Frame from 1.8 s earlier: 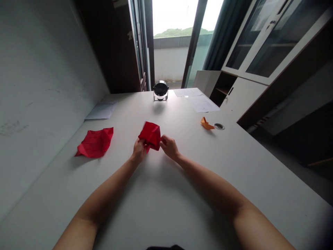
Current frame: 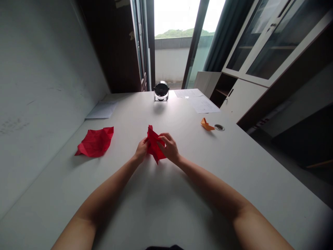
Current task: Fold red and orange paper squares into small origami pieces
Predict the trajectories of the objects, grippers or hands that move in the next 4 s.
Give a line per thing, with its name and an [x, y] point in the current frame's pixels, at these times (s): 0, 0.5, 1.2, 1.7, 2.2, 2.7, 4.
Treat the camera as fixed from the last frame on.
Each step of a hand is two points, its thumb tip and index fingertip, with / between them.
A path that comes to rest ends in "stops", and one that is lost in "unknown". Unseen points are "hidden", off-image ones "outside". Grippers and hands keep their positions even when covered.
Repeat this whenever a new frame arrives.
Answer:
red origami paper: [155, 144] [157, 141] [162, 139] [163, 137] [160, 138] [158, 142] [93, 139]
left hand: [152, 139]/[153, 139] [143, 135]/[144, 138] [151, 140]/[148, 143] [145, 138]/[145, 140] [143, 135]/[142, 136] [151, 141]/[147, 138] [83, 138]/[72, 137]
right hand: [159, 142]/[157, 141] [174, 132]/[173, 134] [172, 132]/[172, 135] [174, 131]/[174, 133] [172, 131]/[173, 135] [169, 133]/[169, 136] [160, 138]/[158, 142]

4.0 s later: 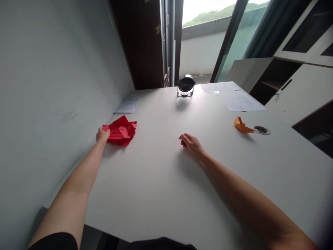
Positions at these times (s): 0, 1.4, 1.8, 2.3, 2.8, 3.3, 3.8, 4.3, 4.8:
orange origami paper: [242, 126] [215, 124] [177, 131] [177, 137] [177, 138] [176, 140] [176, 139] [174, 138] [172, 139]
left hand: [113, 130]/[105, 128] [154, 132]/[155, 128] [171, 134]/[173, 130] [171, 137]/[171, 137] [171, 136]/[171, 138] [171, 132]/[171, 136] [167, 131]/[171, 133] [165, 131]/[167, 134] [164, 130]/[165, 135]
right hand: [182, 135]/[180, 140] [218, 132]/[217, 131] [183, 137]/[181, 137] [183, 140]/[182, 141] [180, 142]/[183, 142] [182, 141]/[180, 140] stops

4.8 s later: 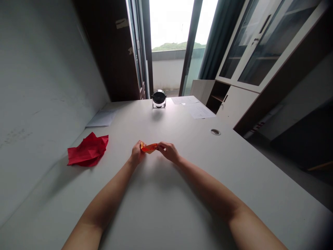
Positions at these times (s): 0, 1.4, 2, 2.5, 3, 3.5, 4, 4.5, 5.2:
orange origami paper: [149, 148] [151, 144] [154, 140] [156, 138] [151, 139] [150, 140] [155, 140] [156, 139] [153, 139]
left hand: [141, 140]/[143, 145] [155, 148]/[154, 145] [150, 146]/[150, 146] [148, 143]/[150, 142] [145, 141]/[146, 141] [143, 141]/[144, 142] [147, 142]/[150, 141] [153, 148]/[152, 143] [152, 145]/[151, 145]
right hand: [158, 147]/[157, 148] [158, 145]/[159, 146] [168, 137]/[169, 139] [169, 136]/[170, 138] [159, 144]/[158, 141] [157, 146]/[158, 150] [162, 145]/[160, 146] [163, 144]/[162, 145] [160, 143]/[160, 146]

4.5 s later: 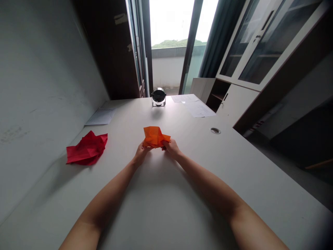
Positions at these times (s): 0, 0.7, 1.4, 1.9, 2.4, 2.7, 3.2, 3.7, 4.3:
orange origami paper: [156, 138] [153, 138] [148, 137] [150, 138] [146, 138] [148, 138] [151, 139] [148, 137] [147, 136]
left hand: [153, 147]/[152, 142] [152, 144]/[151, 144] [147, 142]/[147, 140] [148, 143]/[148, 141] [145, 141]/[146, 140] [148, 142]/[148, 140] [149, 142]/[149, 141] [147, 141]/[149, 141] [146, 140]/[148, 141]
right hand: [162, 143]/[162, 144] [159, 142]/[160, 145] [159, 145]/[156, 144] [156, 149]/[153, 149] [152, 155]/[149, 156] [154, 150]/[152, 149] [156, 147]/[155, 146] [156, 146]/[157, 147] [155, 147]/[152, 142]

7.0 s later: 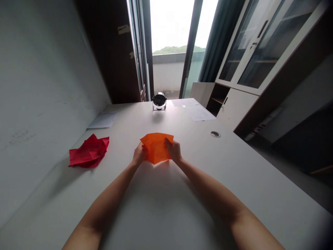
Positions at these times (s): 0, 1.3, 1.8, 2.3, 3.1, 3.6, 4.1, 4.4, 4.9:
orange origami paper: [157, 147] [152, 148] [141, 143] [85, 147] [89, 155] stops
left hand: [149, 146]/[147, 145] [139, 140]/[141, 145] [127, 135]/[129, 139] [76, 133]/[73, 139] [104, 151]/[100, 146] [108, 149]/[104, 144] [110, 149]/[105, 144] [122, 145]/[120, 137] [153, 160]/[152, 148]

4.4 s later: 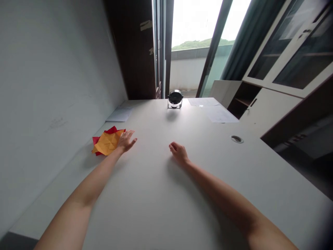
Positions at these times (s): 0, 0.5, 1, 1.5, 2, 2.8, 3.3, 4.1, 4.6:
left hand: [136, 139]/[135, 132] [164, 158]/[165, 146] [162, 157]/[163, 148] stops
right hand: [170, 146]/[170, 150] [171, 157]/[172, 146] [173, 157]/[171, 150] [175, 156]/[172, 151] [175, 157]/[172, 151] [175, 157]/[172, 151] [172, 158]/[171, 148] [171, 162]/[171, 149] [171, 164]/[171, 149]

